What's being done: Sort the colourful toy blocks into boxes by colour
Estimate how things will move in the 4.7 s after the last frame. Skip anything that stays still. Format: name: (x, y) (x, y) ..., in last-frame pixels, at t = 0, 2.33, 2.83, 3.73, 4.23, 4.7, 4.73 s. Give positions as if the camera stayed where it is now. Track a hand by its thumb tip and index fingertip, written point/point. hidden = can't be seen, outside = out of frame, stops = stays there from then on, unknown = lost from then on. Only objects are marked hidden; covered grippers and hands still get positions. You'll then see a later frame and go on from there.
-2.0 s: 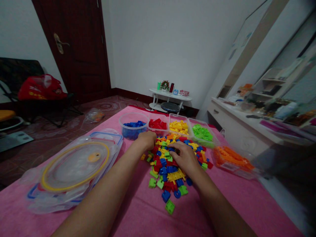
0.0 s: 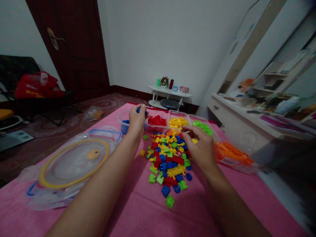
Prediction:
small green blocks: hidden hidden hidden (167, 129) (182, 142) stops
right hand: (186, 134)/(182, 129) (199, 130)/(198, 126) (185, 148)/(179, 146) (179, 146)/(174, 142) (178, 143)/(179, 140) (177, 145)/(174, 141) (178, 143)/(175, 139)

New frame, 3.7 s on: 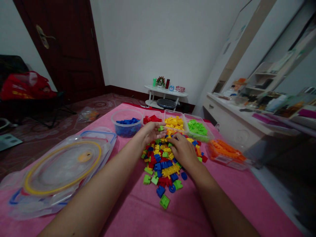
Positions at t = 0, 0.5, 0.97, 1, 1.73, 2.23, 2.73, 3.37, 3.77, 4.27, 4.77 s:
small green blocks: (161, 128) (177, 141) (176, 141) (176, 140) hidden hidden hidden hidden hidden hidden hidden
handful of blue blocks: hidden hidden hidden hidden hidden hidden hidden (181, 144) (177, 135) (171, 137) (130, 109)
left hand: (162, 128)/(166, 124) (167, 128)/(166, 126) (178, 138)/(177, 134) (177, 137)/(176, 133) (164, 132)/(165, 129) (166, 134)/(168, 132) (168, 136)/(170, 135) (166, 146)/(172, 146) (172, 134)/(175, 131) (174, 127)/(179, 135) (132, 103)/(134, 106)
right hand: (173, 145)/(168, 141) (173, 143)/(173, 139) (171, 144)/(168, 140) (173, 143)/(170, 139) (186, 131)/(184, 129) (182, 147)/(176, 138) (184, 146)/(180, 143) (183, 148)/(180, 147) (178, 136)/(174, 132) (174, 138)/(173, 129) (176, 134)/(174, 130)

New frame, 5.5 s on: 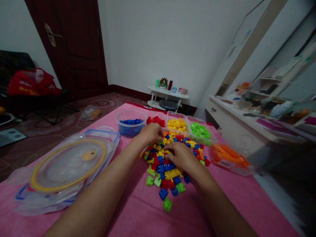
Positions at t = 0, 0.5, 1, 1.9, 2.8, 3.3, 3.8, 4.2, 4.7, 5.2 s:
small green blocks: hidden hidden hidden (176, 141) (178, 137) (185, 135) hidden hidden hidden hidden
small orange blocks: hidden hidden hidden hidden hidden hidden hidden hidden (169, 136) (178, 140)
left hand: (161, 140)/(162, 137) (157, 135)/(155, 135) (149, 142)/(148, 137) (161, 139)/(166, 136) (179, 135)/(174, 130) (173, 135)/(172, 134) (164, 134)/(165, 132) (161, 139)/(167, 134) (166, 145)/(167, 140) (176, 137)/(175, 135)
right hand: (167, 155)/(163, 150) (169, 160)/(167, 154) (170, 159)/(171, 154) (175, 143)/(175, 137) (173, 141)/(173, 131) (181, 137)/(181, 133) unknown

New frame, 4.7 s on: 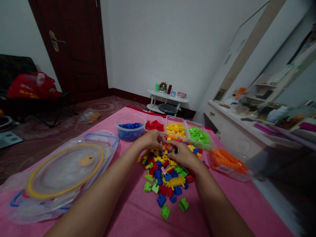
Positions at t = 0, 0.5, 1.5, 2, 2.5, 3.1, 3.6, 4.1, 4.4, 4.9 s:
small orange blocks: (167, 141) (176, 145) hidden hidden hidden hidden hidden hidden hidden hidden
small orange blocks: hidden hidden hidden hidden (168, 141) (173, 142) (180, 141) hidden hidden hidden
left hand: (164, 150)/(166, 145) (174, 142)/(174, 140) (163, 144)/(166, 143) (164, 150)/(163, 149) (162, 150)/(163, 148) (174, 140)/(172, 138) (174, 142)/(176, 140) (173, 141)/(173, 140) (168, 147)/(170, 147) (172, 154)/(174, 154)
right hand: (170, 155)/(165, 144) (173, 147)/(172, 143) (190, 145)/(187, 143) (177, 147)/(173, 140) (173, 142)/(172, 138) (176, 138)/(175, 137) (180, 138)/(180, 135) (237, 151)/(239, 147) (199, 148)/(195, 143) (180, 154)/(178, 153)

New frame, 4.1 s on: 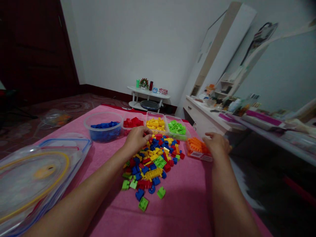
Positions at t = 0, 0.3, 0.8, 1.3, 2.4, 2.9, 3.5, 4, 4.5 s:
left hand: (150, 136)/(151, 135) (146, 142)/(149, 141) (150, 148)/(152, 148) (155, 137)/(153, 139) (121, 118)/(124, 113) (130, 141)/(134, 140) (141, 135)/(139, 138) stops
right hand: (204, 137)/(206, 134) (175, 139)/(172, 135) (158, 147)/(156, 147) (153, 142)/(151, 140) (148, 144)/(145, 140) (142, 151)/(138, 145) (148, 154)/(146, 155) (146, 158)/(145, 156) (151, 163)/(145, 161)

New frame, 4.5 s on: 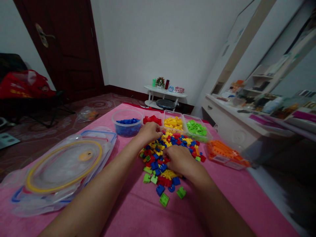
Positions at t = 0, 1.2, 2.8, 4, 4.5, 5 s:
pile of mixed colourful blocks: (166, 162) (166, 162) (166, 162) (166, 162) (170, 157) (168, 155)
left hand: (161, 134)/(160, 135) (173, 140)/(173, 141) unknown
right hand: (171, 161)/(165, 159) (181, 138)/(177, 136) (189, 128)/(189, 120) (168, 153)/(163, 149) (152, 211)/(141, 191) (166, 145)/(164, 141)

